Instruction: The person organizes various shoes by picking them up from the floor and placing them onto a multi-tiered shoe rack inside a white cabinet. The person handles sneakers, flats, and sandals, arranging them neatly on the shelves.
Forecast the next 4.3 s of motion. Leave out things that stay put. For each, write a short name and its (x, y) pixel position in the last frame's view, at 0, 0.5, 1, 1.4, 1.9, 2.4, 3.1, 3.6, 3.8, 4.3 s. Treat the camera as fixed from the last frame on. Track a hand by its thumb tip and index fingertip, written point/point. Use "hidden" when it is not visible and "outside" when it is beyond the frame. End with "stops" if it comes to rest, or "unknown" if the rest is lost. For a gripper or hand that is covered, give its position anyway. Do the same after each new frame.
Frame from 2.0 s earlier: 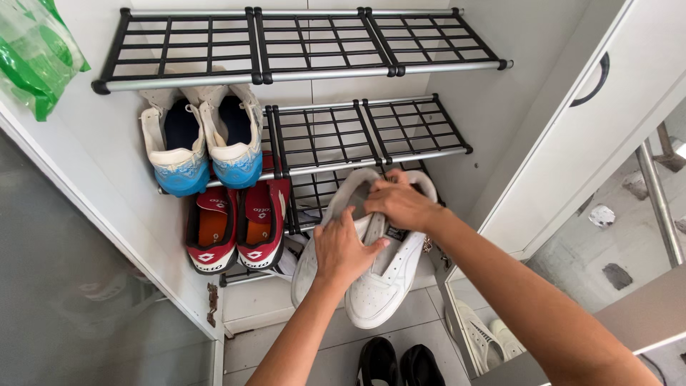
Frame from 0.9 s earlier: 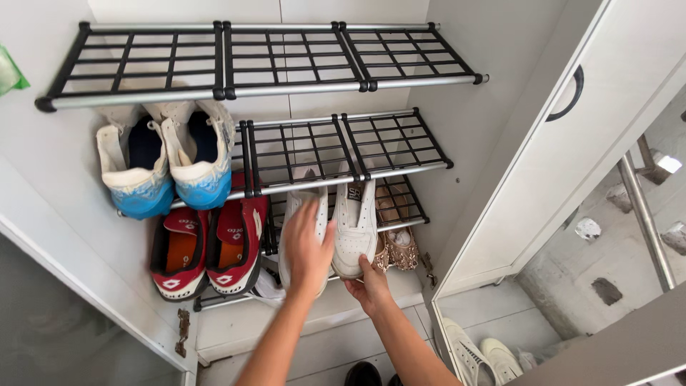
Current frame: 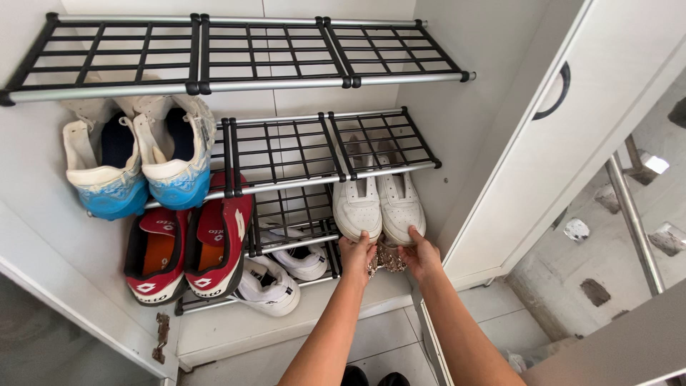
red Lotto shoe: (156, 254) (156, 254) (159, 247) (264, 355) (225, 296) (201, 282) (164, 251) (172, 245) stops
red Lotto shoe: (219, 244) (219, 244) (230, 258) (291, 290) (278, 268) (252, 250) (224, 237) stops
white and black laced shoe: (393, 380) (393, 380) (393, 380) (393, 380) hidden hidden hidden hidden hidden outside
white and black laceless shoe: (354, 377) (354, 377) (354, 377) (354, 377) hidden hidden hidden hidden hidden outside
left hand: (366, 232)/(355, 233) (291, 236)/(268, 230) (197, 266)/(186, 244) (219, 294)/(240, 281) (222, 245)/(245, 231) (190, 228)/(183, 209) (167, 277)/(170, 273) (175, 265)/(182, 268) (172, 269)/(179, 278) (367, 381)/(358, 379)
right hand: (411, 227)/(408, 232) (415, 247)/(411, 253) (373, 260)/(369, 260) (337, 267)/(349, 258) (310, 285)/(296, 286) (278, 267)/(243, 274) (238, 246)/(242, 242) (232, 253)/(257, 255) (245, 259)/(260, 257) outside

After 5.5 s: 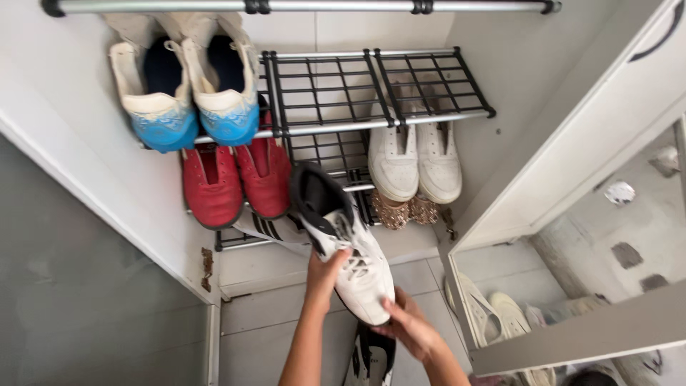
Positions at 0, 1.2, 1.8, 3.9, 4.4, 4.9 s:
cream sneaker with blue heel: (153, 88) (153, 88) (153, 88) (202, 122) (349, 293) (325, 205)
cream sneaker with blue heel: (222, 81) (222, 81) (222, 81) (258, 161) (383, 239) (365, 197)
white and black laced shoe: (345, 247) (347, 157) (428, 371) stops
left hand: (348, 250)/(339, 235) (324, 242)/(325, 244) (221, 236)/(237, 215) (211, 151)/(204, 130) (315, 222)/(336, 219) (335, 166)/(335, 169)
right hand: (380, 298)/(382, 280) (351, 189)/(350, 190) (273, 214)/(286, 199) (419, 344)/(421, 339) (441, 270)/(395, 267) (384, 224)/(360, 227)

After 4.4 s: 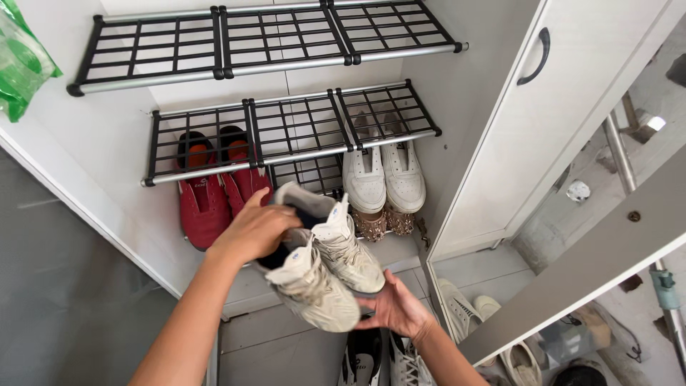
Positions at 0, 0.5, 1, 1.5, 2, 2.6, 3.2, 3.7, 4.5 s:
cream sneaker with blue heel: (305, 284) (297, 219) (296, 205) (290, 194) (291, 191) stops
cream sneaker with blue heel: (338, 241) (335, 210) (332, 196) (330, 187) (327, 183) stops
white and black laced shoe: (408, 365) (408, 365) (408, 365) (408, 365) (408, 365) (408, 365) (407, 358) (408, 341) (395, 129)
white and black laceless shoe: (361, 359) (361, 359) (361, 359) (361, 359) (361, 359) (361, 359) (364, 367) (368, 366) (363, 333)
left hand: (280, 231)/(299, 228) (305, 186)/(307, 189) (283, 189)/(271, 179) (300, 221)/(290, 214) (301, 219)/(299, 219) (296, 218)/(302, 225) (382, 371)/(368, 340) (387, 361)/(374, 328) (375, 348)/(370, 351)
right hand: (390, 264)/(356, 266) (354, 233)/(336, 238) (343, 215)/(320, 224) (340, 214)/(340, 209) (331, 210)/(333, 213) (362, 250)/(360, 247) outside outside (421, 178)/(420, 178)

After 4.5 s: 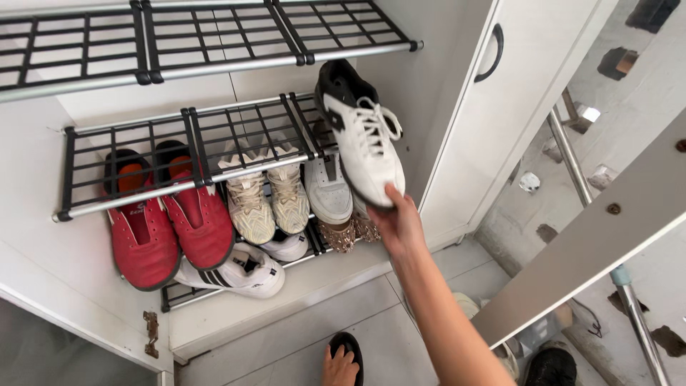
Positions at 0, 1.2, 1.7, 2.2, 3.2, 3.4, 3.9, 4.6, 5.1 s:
white and black laced shoe: (361, 134) (374, 111) stops
white and black laceless shoe: (344, 359) (338, 286) (343, 180) (319, 116) hidden hidden hidden hidden hidden
left hand: (356, 370)/(352, 374) (318, 271)/(310, 264) (305, 264)/(302, 260) (328, 273)/(324, 268) (394, 268)/(384, 233) (414, 376)/(421, 344) outside outside outside
right hand: (391, 185)/(389, 184) (373, 367)/(379, 348) (385, 261)/(377, 250) (347, 144)/(338, 152) (383, 281)/(407, 247) (442, 375)/(442, 343) outside outside outside

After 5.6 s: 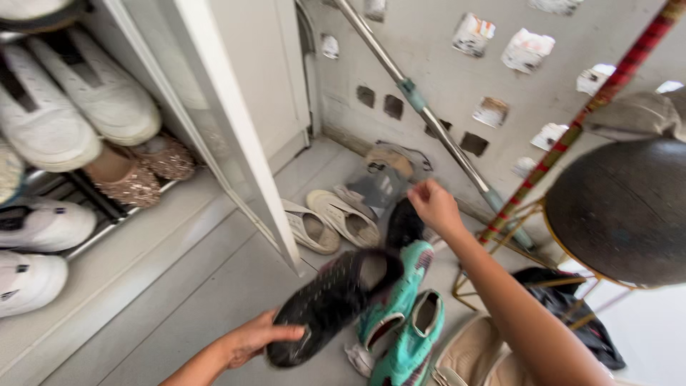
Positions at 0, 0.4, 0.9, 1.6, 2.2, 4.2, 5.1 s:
black sneaker: (332, 306) outside outside outside outside hidden (74, 353)
black sneaker: (404, 223) (404, 225) (355, 234) outside outside outside outside
left hand: (303, 333)/(305, 315) outside/(228, 384) (261, 348)/(261, 280) outside outside unknown
right hand: (408, 193)/(418, 189) (411, 224)/(417, 208) (382, 206)/(395, 184) (72, 263)/(88, 281) outside (155, 265)/(156, 264) (160, 256)/(158, 251)

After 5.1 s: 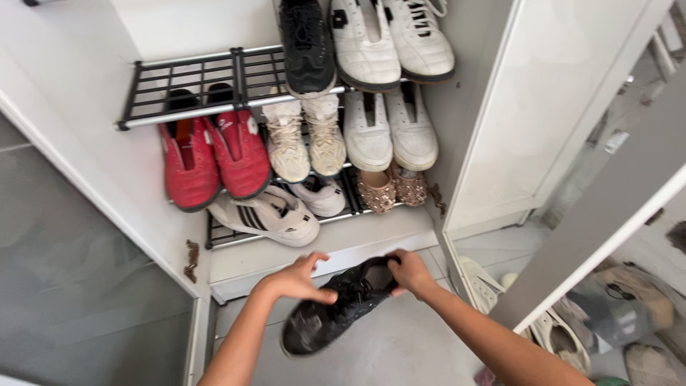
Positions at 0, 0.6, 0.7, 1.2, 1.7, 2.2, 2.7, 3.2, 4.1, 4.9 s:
black sneaker: (341, 306) (260, 138) (238, 104) (257, 56) (248, 46) hidden hidden hidden hidden (263, 54)
white sneaker with blue and red stripes: hidden hidden hidden hidden hidden outside outside (310, 367) (342, 358) (357, 337)
white sneaker with blue and red stripes: hidden hidden hidden hidden hidden outside outside outside outside (308, 345)
left hand: (332, 297)/(324, 269) (251, 176)/(255, 166) (233, 135)/(240, 136) (239, 66)/(219, 103) (255, 80)/(265, 88) (288, 128)/(284, 141) outside (291, 323)/(290, 310) (268, 338)/(275, 327) (317, 361)/(313, 371)
right hand: (388, 263)/(385, 257) (335, 223)/(343, 202) (330, 237)/(337, 217) (349, 269)/(350, 255) (349, 278)/(349, 267) (349, 271)/(350, 251) (329, 372)/(328, 363) (325, 378)/(340, 335) (347, 343)/(357, 328) (381, 359)/(402, 351)

